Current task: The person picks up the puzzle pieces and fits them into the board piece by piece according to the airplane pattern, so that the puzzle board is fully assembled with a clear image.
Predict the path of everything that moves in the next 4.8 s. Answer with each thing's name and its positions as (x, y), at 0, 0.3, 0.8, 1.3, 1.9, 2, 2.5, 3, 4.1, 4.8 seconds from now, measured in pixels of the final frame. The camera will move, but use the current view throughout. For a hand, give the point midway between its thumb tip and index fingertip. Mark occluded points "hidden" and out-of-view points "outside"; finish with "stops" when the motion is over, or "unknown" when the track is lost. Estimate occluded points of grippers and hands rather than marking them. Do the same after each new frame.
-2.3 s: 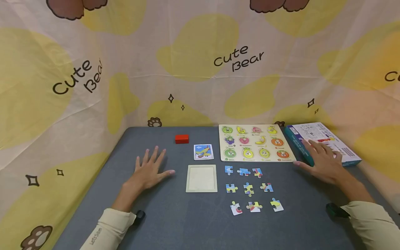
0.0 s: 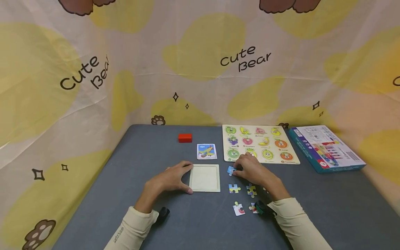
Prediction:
blue sky corner puzzle piece with cloud: (231, 170) (226, 170) (210, 172) (200, 172) (196, 169) stops
right hand: (232, 172) (227, 173) (211, 173) (200, 173) (197, 170) (197, 169) (197, 169) (206, 169) (242, 173) (244, 174)

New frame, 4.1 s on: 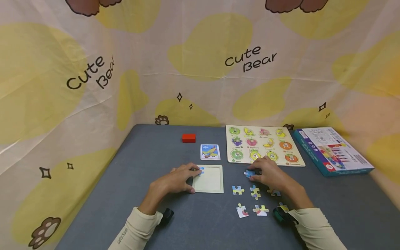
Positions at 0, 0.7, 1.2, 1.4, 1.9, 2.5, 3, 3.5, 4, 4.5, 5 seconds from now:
blue sky edge puzzle piece with two tabs: (251, 174) (251, 174) (250, 174) (251, 174) (244, 174) (227, 171) (213, 171) (208, 170) stops
right hand: (246, 175) (247, 175) (248, 177) (248, 177) (243, 176) (226, 174) (213, 173) (208, 172) stops

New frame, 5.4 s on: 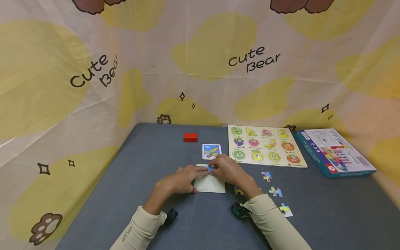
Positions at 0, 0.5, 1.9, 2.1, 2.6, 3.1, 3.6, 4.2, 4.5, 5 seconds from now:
blue corner puzzle piece with red and yellow patch: (266, 176) (266, 176) (266, 176) (266, 176) (267, 176) (267, 176) (255, 172) (236, 170) (228, 172) (220, 173)
right hand: (207, 171) (211, 171) (260, 174) (264, 175) (265, 177) (264, 178) (254, 175) (236, 172) (228, 174) (221, 175)

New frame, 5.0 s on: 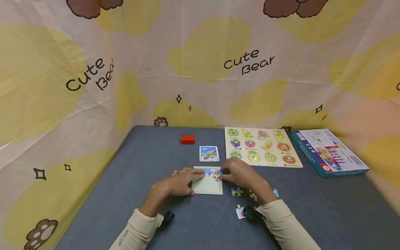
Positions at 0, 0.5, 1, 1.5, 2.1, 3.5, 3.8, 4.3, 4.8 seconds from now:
left hand: (198, 184) (198, 184) (199, 185) (199, 185) (200, 185) (208, 184) (208, 183) (207, 183) (202, 182)
right hand: (218, 177) (216, 175) (216, 175) (217, 174) (213, 174) (216, 175) (227, 182) (237, 194) (237, 193)

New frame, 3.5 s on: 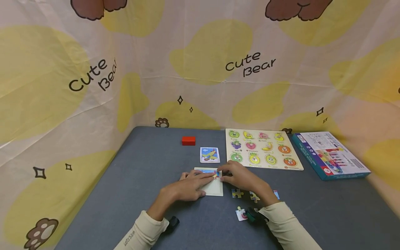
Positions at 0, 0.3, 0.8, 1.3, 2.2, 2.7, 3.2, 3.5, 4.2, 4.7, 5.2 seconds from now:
blue and yellow edge puzzle piece: (237, 193) (237, 193) (237, 193) (237, 193) (231, 188) (211, 182) (201, 180) stops
left hand: (208, 185) (209, 185) (208, 185) (203, 183) (195, 183) (195, 183) (195, 183) (194, 183) (194, 184) (193, 188) (193, 187)
right hand: (217, 176) (227, 183) (237, 195) (237, 195) (231, 191) (212, 184) (202, 182) (200, 181) (199, 181) (199, 181) (203, 180)

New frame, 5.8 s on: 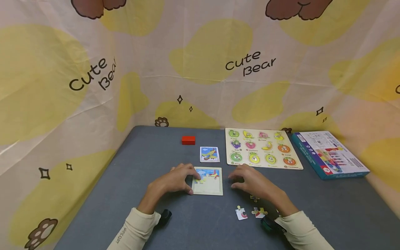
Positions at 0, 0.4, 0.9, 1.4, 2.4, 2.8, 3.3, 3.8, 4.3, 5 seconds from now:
yellow and blue cross-shaped puzzle piece: (254, 197) (254, 197) (254, 194) (254, 193) (245, 187) (232, 181) (218, 182) (211, 181) (209, 181) (208, 181)
right hand: (228, 183) (244, 189) (251, 196) (253, 196) (245, 190) (232, 184) (218, 184) (211, 183) (208, 182) (208, 182)

